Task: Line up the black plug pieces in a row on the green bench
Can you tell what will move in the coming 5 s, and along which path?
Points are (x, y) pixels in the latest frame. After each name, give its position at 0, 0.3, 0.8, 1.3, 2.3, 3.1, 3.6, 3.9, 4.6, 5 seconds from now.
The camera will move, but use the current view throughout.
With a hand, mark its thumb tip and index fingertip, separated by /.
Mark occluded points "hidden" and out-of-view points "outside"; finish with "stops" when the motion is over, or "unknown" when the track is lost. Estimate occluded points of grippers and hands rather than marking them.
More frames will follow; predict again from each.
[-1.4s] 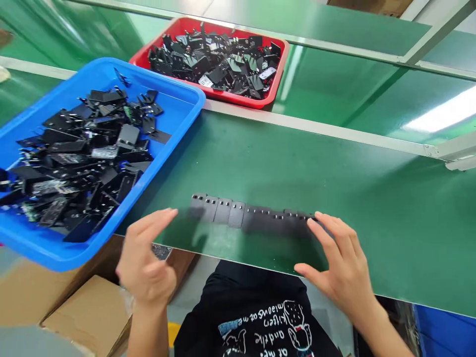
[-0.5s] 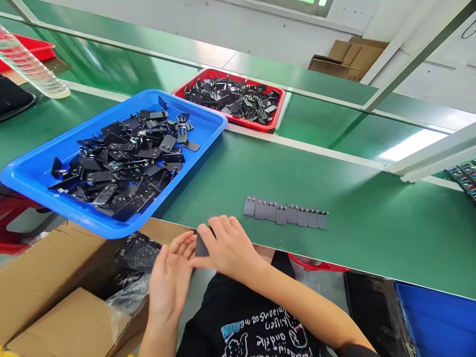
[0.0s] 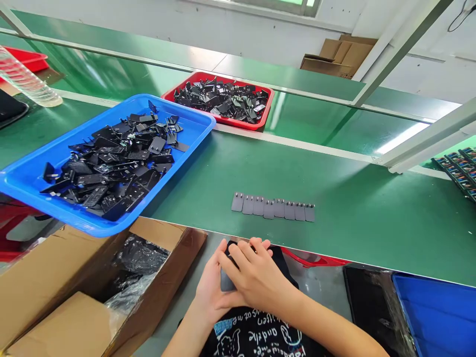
set of three black plug pieces: (229, 272) (245, 240) (232, 197) stops
right hand: (206, 317)/(220, 254) (326, 284)/(311, 225) (355, 224)/(333, 213) (354, 223)/(331, 215) (348, 221)/(329, 214) (346, 221)/(329, 213) (346, 220)/(329, 213) (345, 220)/(329, 214) (339, 218)/(328, 215) (335, 217)/(326, 214)

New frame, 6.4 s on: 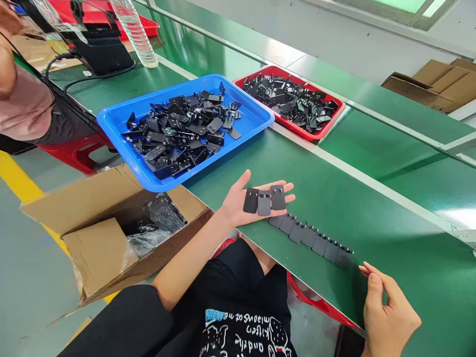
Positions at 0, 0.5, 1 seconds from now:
set of three black plug pieces: (264, 202) (263, 202) (202, 119)
left hand: (251, 170)/(286, 182) (252, 171)/(285, 182) (181, 110)/(221, 111)

